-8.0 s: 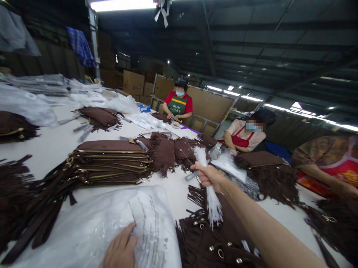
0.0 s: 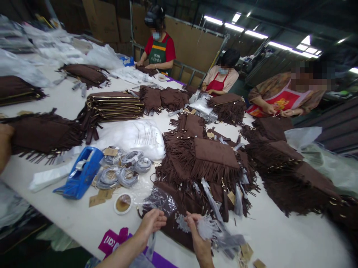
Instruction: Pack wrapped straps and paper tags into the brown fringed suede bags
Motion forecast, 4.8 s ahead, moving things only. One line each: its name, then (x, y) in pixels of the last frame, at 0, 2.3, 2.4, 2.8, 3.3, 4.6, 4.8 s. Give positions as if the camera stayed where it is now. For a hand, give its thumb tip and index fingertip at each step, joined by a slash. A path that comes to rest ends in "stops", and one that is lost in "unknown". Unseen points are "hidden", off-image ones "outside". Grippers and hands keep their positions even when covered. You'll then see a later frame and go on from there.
bundle of white plastic tag fasteners: (199, 226) hidden hidden hidden hidden (292, 266) outside
left hand: (161, 207)/(163, 214) (154, 203)/(157, 197) (130, 191)/(135, 182) unknown

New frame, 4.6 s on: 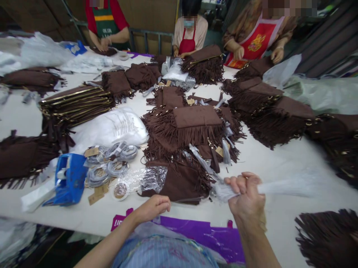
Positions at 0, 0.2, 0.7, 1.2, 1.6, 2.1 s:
bundle of white plastic tag fasteners: (257, 188) (245, 207) (201, 199) (187, 185) (193, 183) (173, 179)
clear plastic packet of dark fasteners: (150, 179) (150, 179) (150, 179) (150, 179) (149, 176) (151, 191)
left hand: (172, 207)/(168, 213) (171, 198)/(169, 206) (185, 206)/(185, 215) (164, 197)/(169, 185) (157, 185)/(158, 189) (164, 213)/(171, 208)
right hand: (253, 173)/(245, 178) (232, 193)/(228, 196) (193, 193)/(186, 190) (183, 183)/(182, 184) (189, 191)/(188, 198) (164, 190)/(166, 199)

